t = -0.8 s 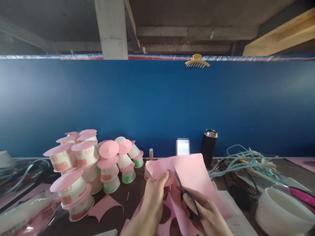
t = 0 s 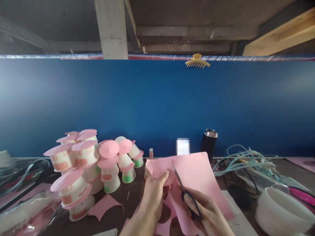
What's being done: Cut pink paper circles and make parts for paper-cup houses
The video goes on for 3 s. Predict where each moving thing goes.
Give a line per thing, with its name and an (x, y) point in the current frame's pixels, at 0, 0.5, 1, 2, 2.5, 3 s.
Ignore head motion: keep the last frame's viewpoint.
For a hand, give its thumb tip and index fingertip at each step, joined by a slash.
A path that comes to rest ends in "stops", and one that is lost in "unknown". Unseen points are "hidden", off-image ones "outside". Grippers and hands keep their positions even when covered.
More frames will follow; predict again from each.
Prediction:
right hand: (182, 193)/(182, 201) (184, 194)/(180, 197) (182, 194)/(181, 200) (184, 193)/(178, 185) stops

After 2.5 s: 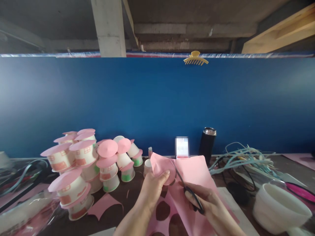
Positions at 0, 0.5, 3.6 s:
left hand: (170, 170)/(167, 168) (169, 170)/(165, 167) (165, 168)/(160, 161)
right hand: (185, 191)/(178, 182) (185, 190)/(179, 183) (185, 191)/(178, 189)

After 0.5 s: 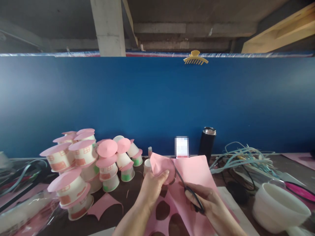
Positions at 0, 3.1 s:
left hand: (169, 170)/(165, 167) (165, 168)/(160, 161)

